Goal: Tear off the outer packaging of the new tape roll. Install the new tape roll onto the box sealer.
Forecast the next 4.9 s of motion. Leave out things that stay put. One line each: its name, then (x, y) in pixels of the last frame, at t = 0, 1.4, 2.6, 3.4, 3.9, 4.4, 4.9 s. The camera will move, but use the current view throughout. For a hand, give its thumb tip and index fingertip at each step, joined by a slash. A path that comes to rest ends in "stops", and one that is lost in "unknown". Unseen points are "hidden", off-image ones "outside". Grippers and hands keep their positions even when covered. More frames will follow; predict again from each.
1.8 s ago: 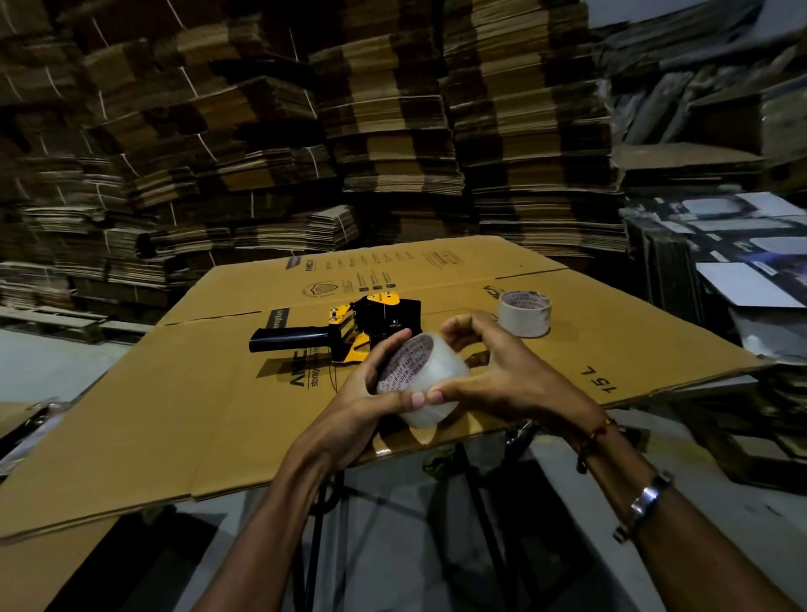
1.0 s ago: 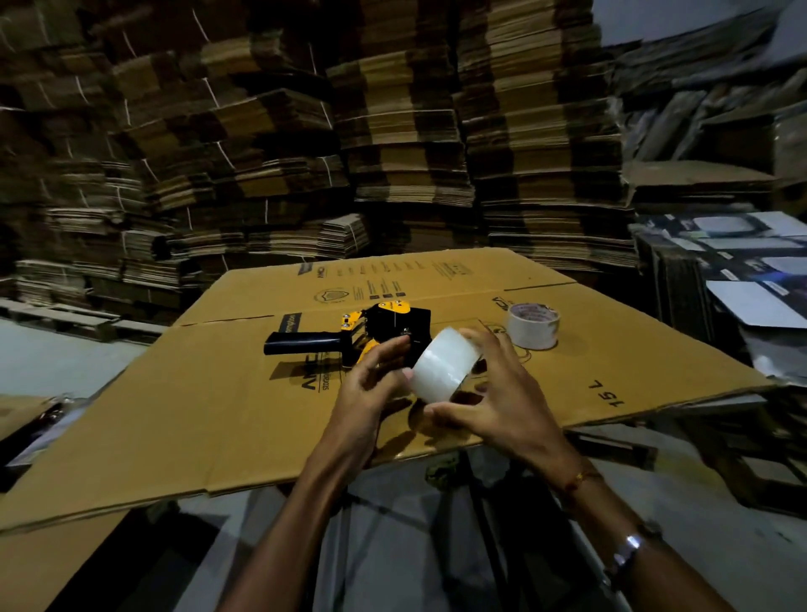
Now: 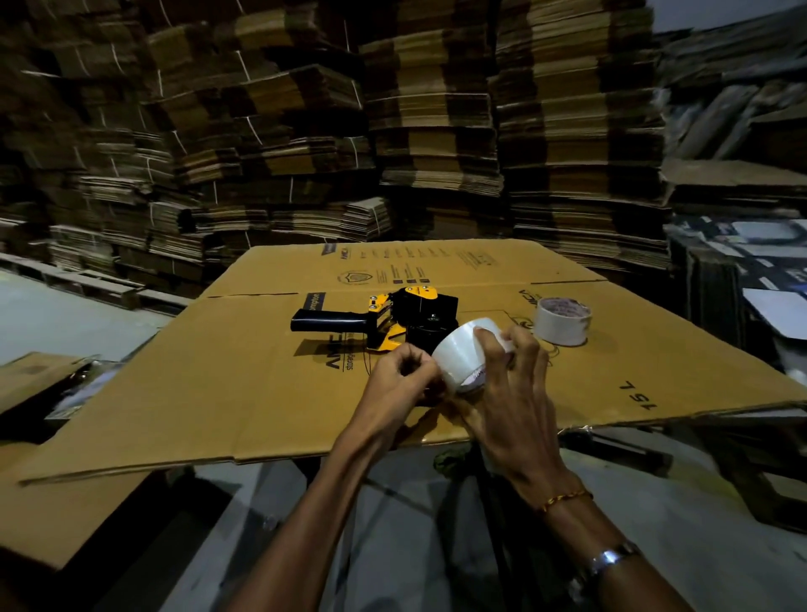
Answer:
full roll of clear packing tape: (470, 355) (471, 380) (479, 373) (477, 370) (476, 372) (505, 337) (494, 336)
yellow and black tape gun: (393, 321) (393, 321) (393, 321) (393, 321) (393, 321) (394, 322) (404, 335)
left hand: (439, 367)/(435, 370) (440, 375)/(438, 380) (442, 373)/(444, 384) (423, 364)/(428, 369) (416, 353)/(430, 360) (458, 351)/(405, 309) (466, 387)/(428, 332)
right hand: (442, 407)/(478, 330) (455, 376)/(467, 344) (476, 360)/(488, 348) (478, 357)/(482, 346) (478, 359)/(480, 349) (516, 330)/(513, 311) (500, 344)/(510, 301)

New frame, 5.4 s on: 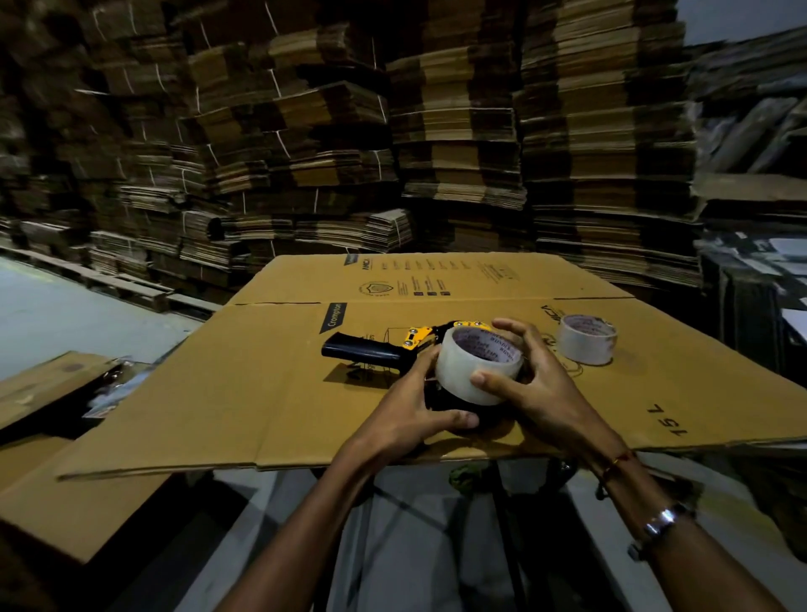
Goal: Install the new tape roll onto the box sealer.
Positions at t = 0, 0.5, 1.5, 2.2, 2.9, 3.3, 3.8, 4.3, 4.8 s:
full roll of clear packing tape: (479, 363) (479, 366) (471, 374) (475, 376) (478, 376) (473, 378) stops
left hand: (477, 424)/(452, 348) (475, 420)/(450, 353) (470, 420)/(455, 350) (475, 416)/(448, 324) (474, 420)/(459, 330) (474, 414)/(455, 334) (470, 424)/(454, 336) (475, 432)/(454, 336) (483, 405)/(469, 350)
right hand: (472, 381)/(489, 322) (467, 401)/(486, 329) (461, 417)/(469, 331) (466, 414)/(472, 334) (472, 410)/(479, 338) (458, 419)/(482, 326) (467, 417)/(475, 347) (463, 421)/(476, 336) (459, 426)/(482, 338)

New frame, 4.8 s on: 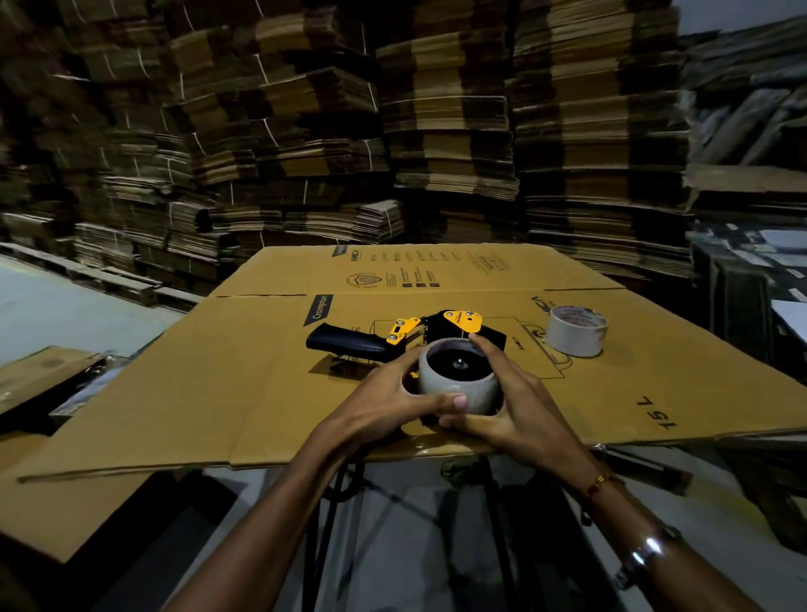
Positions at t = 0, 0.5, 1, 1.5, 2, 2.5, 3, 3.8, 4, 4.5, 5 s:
full roll of clear packing tape: (459, 375) (457, 380) (457, 382) (475, 385) (494, 372) (487, 355) (488, 349) (479, 340) stops
yellow and black tape gun: (409, 346) (406, 347) (409, 346) (417, 358) (431, 376) (463, 388) (484, 395) (467, 408) (467, 408) (475, 397) (478, 395)
left hand: (467, 399)/(453, 341) (459, 411)/(453, 350) (460, 411)/(455, 356) (395, 354)/(395, 341) (435, 405)/(410, 394) (536, 430)/(490, 412) (491, 387)/(472, 395) (435, 335)/(443, 327) (435, 334)/(443, 325) (454, 359)/(451, 353) (444, 371)/(448, 358)
right hand: (442, 421)/(468, 329) (441, 426)/(466, 335) (442, 427)/(466, 343) (457, 430)/(480, 346) (474, 410)/(499, 336) (479, 384)/(496, 321) (511, 351)/(507, 311) (438, 369)/(429, 362) (440, 371)/(430, 371) (516, 343)/(504, 334) (509, 350)/(493, 350)

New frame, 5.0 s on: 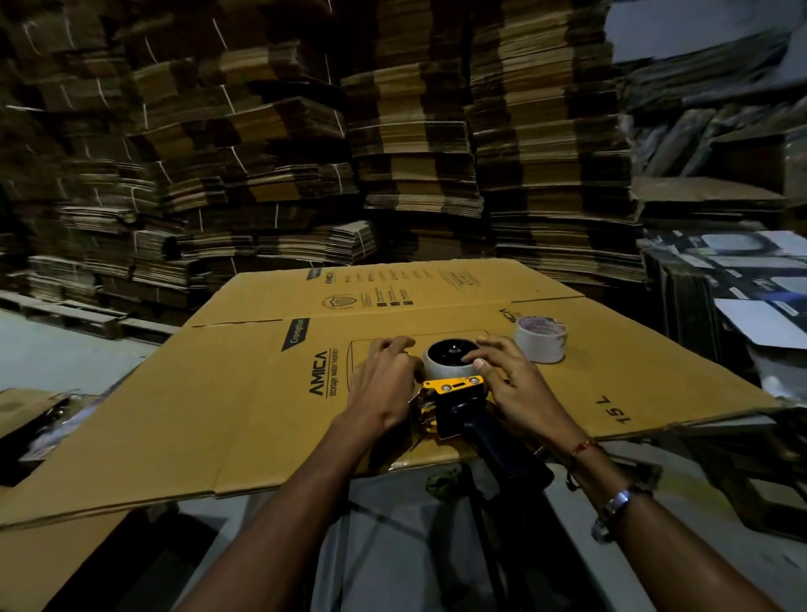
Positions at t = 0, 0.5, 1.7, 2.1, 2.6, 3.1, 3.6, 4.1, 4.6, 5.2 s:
full roll of clear packing tape: (453, 360) (454, 359) (453, 360) (442, 360) (439, 358) (436, 360) stops
yellow and black tape gun: (453, 406) (452, 405) (442, 406) (443, 405) (443, 402) (440, 402) (445, 395) (446, 389) (451, 389) (455, 387)
left hand: (419, 386)/(423, 373) (442, 388)/(429, 378) (423, 384)/(416, 386) (420, 382)/(415, 391) (421, 386)/(412, 396) (416, 391)/(407, 403) (410, 393)/(397, 404) (400, 412)/(389, 417) (383, 424)/(372, 430) (360, 391)/(351, 397)
right hand: (478, 361)/(463, 363) (476, 362)/(462, 365) (460, 370)/(470, 333) (442, 432)/(461, 351) (448, 424)/(460, 344) (448, 423)/(457, 343) (455, 411)/(462, 339) (489, 423)/(497, 393) (455, 404)/(460, 348) (476, 401)/(462, 329)

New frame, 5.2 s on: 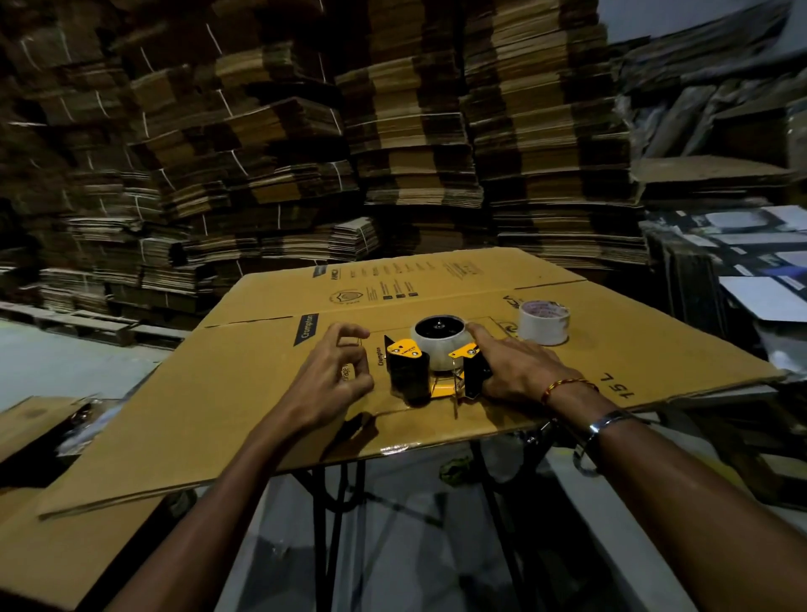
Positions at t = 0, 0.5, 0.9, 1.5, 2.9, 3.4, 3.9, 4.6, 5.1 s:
full roll of clear packing tape: (440, 341) (440, 340) (437, 340) (429, 342) (429, 344) (429, 343) (429, 339) (432, 339) (441, 320)
yellow and black tape gun: (463, 371) (462, 371) (462, 371) (466, 371) (464, 376) (461, 375) (457, 374) (461, 376) (464, 355)
left hand: (372, 378)/(364, 383) (376, 372)/(369, 378) (373, 373)/(369, 378) (377, 373)/(375, 377) (371, 390)/(365, 394) (379, 379)/(373, 384) (376, 377)/(373, 383) (383, 370)/(389, 370) (388, 342)/(392, 342)
right hand: (483, 383)/(468, 315) (479, 384)/(467, 319) (483, 384)/(471, 332) (482, 382)/(453, 321) (479, 377)/(448, 347) unknown

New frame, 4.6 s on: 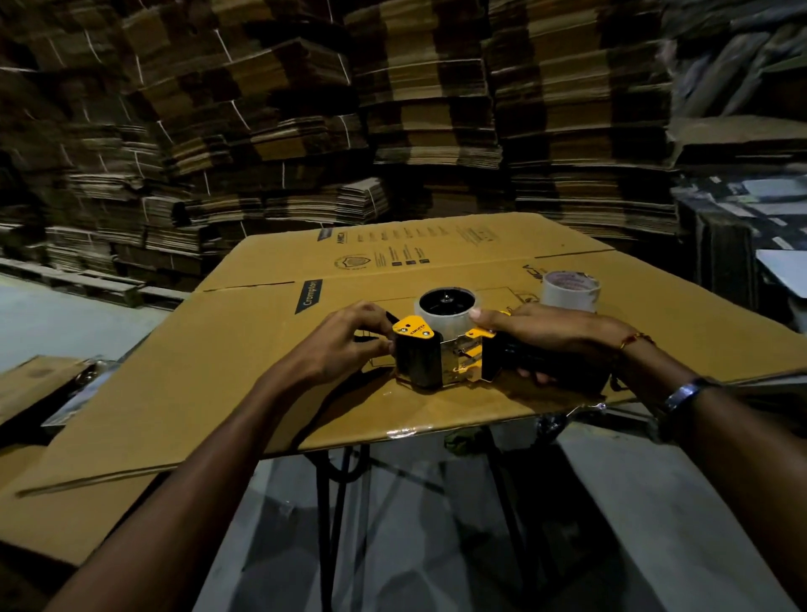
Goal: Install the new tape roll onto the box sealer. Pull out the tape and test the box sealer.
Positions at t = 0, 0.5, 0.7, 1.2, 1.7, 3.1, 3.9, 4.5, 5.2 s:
full roll of clear packing tape: (446, 312) (456, 290) (458, 276) (524, 184) (598, 194) (617, 324) (667, 358) (658, 345) (673, 368)
yellow and black tape gun: (478, 355) (481, 330) (479, 316) (545, 228) (618, 248) (627, 368) (707, 400) (698, 390) (713, 411)
left hand: (390, 344)/(397, 344) (396, 313)/(401, 314) (397, 304)/(401, 304) (436, 264)/(451, 266) (478, 284)/(497, 291) (518, 358)/(545, 362) (588, 357)/(606, 350) (602, 348)/(580, 331) (617, 346)/(583, 328)
right hand: (473, 312)/(496, 369) (481, 288)/(485, 331) (479, 279)/(477, 324) (551, 191)/(540, 223) (623, 248)/(625, 258) (627, 425)/(674, 330) (718, 440)/(738, 383) (710, 430)/(733, 370) (731, 449)/(749, 388)

